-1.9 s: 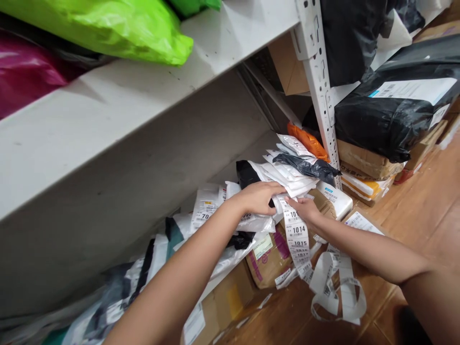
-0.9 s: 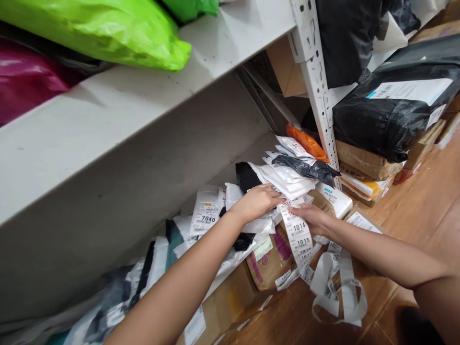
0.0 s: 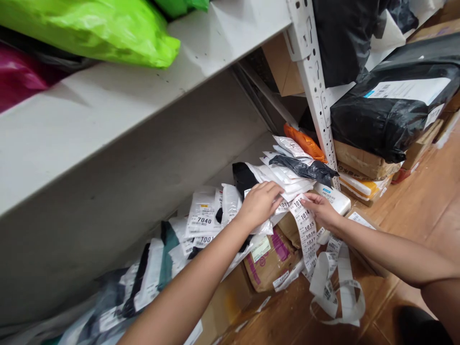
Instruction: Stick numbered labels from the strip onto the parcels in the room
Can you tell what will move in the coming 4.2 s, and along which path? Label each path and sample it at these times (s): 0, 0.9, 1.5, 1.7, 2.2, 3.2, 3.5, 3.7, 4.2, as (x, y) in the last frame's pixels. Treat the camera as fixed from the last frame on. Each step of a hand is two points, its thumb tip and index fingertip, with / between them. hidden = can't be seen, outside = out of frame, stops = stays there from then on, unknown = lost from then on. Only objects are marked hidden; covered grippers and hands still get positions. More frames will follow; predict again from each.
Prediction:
label numbered 1017: hidden (305, 241) (308, 236) (309, 235) (307, 231) (304, 223) (309, 222) (309, 219) (310, 216)
left hand: (281, 198)/(283, 196) (285, 202)/(290, 198) (285, 194)/(284, 198) (285, 196)/(283, 198) (287, 195)/(287, 194) (292, 183)/(292, 185) (292, 183)/(289, 185) (291, 183)/(290, 185) (291, 181)/(288, 181)
right hand: (300, 202)/(298, 200) (290, 191)/(294, 200) (291, 195)/(304, 205) (292, 200)/(305, 208) (299, 205)/(298, 199) (294, 185)/(307, 186) stops

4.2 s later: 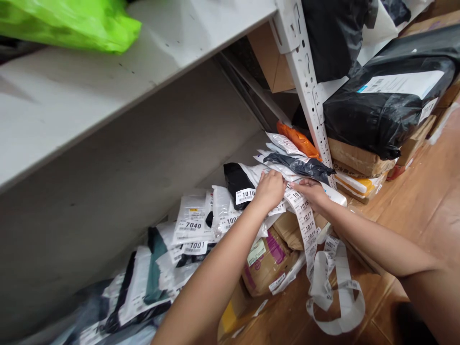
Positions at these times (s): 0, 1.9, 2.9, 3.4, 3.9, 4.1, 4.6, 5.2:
strip of numbered labels: (308, 232) (311, 232) (307, 234) (308, 236) (309, 239) (312, 237) (321, 231) (327, 207)
dark grey plastic mailer: (300, 165) (300, 165) (300, 165) (300, 165) (300, 165) (300, 165) (308, 169) (300, 171)
label numbered 1017: (305, 217) (302, 199) (291, 187) (294, 189) (296, 190) (296, 190) (297, 212) (319, 176)
left hand: (285, 181)/(282, 180) (286, 175)/(285, 177) (289, 173)/(285, 175) (286, 174)/(283, 173) (290, 176)/(286, 170) (288, 174)/(288, 169) (294, 175)/(298, 169) (285, 174)/(290, 162)

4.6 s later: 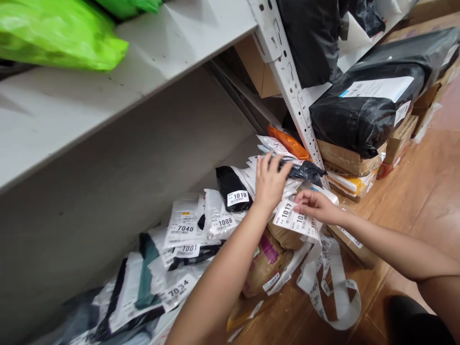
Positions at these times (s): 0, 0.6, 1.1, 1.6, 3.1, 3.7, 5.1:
strip of numbered labels: (309, 229) (317, 206) (319, 203) (313, 206) (314, 208) (313, 203) (317, 199)
dark grey plastic mailer: (298, 170) (290, 172) (287, 172) (290, 170) (289, 166) (284, 163) (276, 169)
label numbered 1017: (285, 212) (307, 177) (300, 184) (295, 179) (282, 173) (280, 173) hidden
left hand: (284, 177)/(288, 171) (276, 176)/(281, 164) (272, 164)/(278, 169) (283, 172)/(285, 177) (291, 159)/(278, 158) (279, 157)/(266, 151) (282, 167)/(286, 159)
right hand: (292, 212)/(293, 208) (313, 175)/(314, 174) (306, 183)/(307, 182) (297, 177)/(297, 176) (288, 172)/(299, 181) (281, 176)/(295, 179) (288, 170)/(287, 167)

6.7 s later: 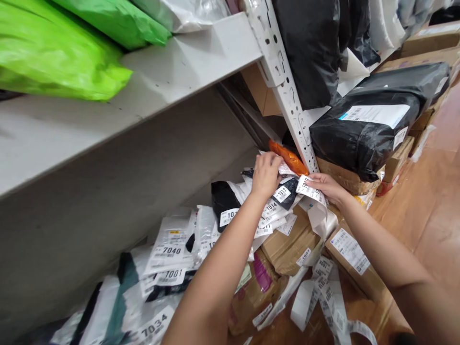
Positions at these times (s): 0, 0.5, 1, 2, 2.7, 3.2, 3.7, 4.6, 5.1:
strip of numbered labels: (321, 216) (312, 222) (309, 223) (312, 229) (318, 219) (317, 221) (316, 220) (315, 215) (317, 212)
white mailer with printed shipping label: (284, 167) (280, 167) (280, 167) (280, 170) (285, 169) (281, 179) (280, 177) hidden hidden
orange plastic mailer: (290, 158) (290, 158) (290, 158) (290, 158) (290, 158) (290, 158) (285, 156) (279, 157) (280, 155)
left hand: (278, 175)/(282, 164) (274, 178)/(277, 178) (279, 176)/(275, 180) (278, 179)/(279, 172) (289, 166)/(285, 162) (290, 172)/(284, 168) unknown
right hand: (305, 183)/(304, 183) (282, 176)/(286, 178) (281, 177)/(291, 186) (300, 186)/(311, 196) (295, 181)/(297, 171) (292, 192)/(291, 180) (291, 169)/(289, 161) (292, 167)/(295, 166) (293, 169)/(296, 172)

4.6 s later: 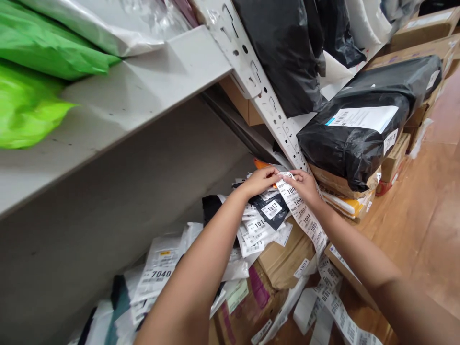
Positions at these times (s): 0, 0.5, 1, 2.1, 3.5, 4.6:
strip of numbered labels: (310, 225) (312, 223) (306, 220) (300, 214) (318, 238) (316, 306)
orange plastic mailer: (266, 170) (266, 168) (265, 164) (265, 164) (279, 177) (267, 179)
left hand: (284, 176)/(277, 181) (283, 179)/(274, 187) (279, 178)/(272, 184) (277, 179)/(271, 187) (279, 179)/(286, 176) (313, 289)/(311, 262)
right hand: (282, 178)/(287, 175) (285, 178)/(289, 181) (284, 178)/(288, 187) (284, 187)/(285, 189) unknown

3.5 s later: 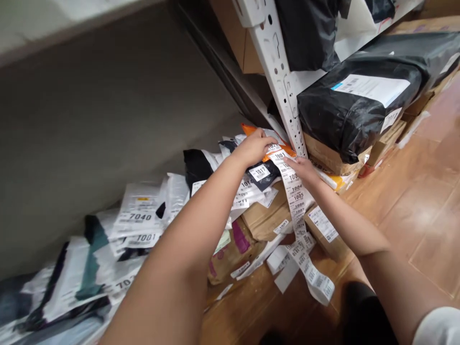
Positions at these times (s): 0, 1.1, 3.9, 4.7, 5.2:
strip of numbered labels: (298, 206) (288, 255) hidden hidden hidden
orange plastic mailer: (270, 144) (257, 141) hidden hidden hidden
left hand: (269, 146)/(276, 144) (287, 243)/(289, 223) unknown

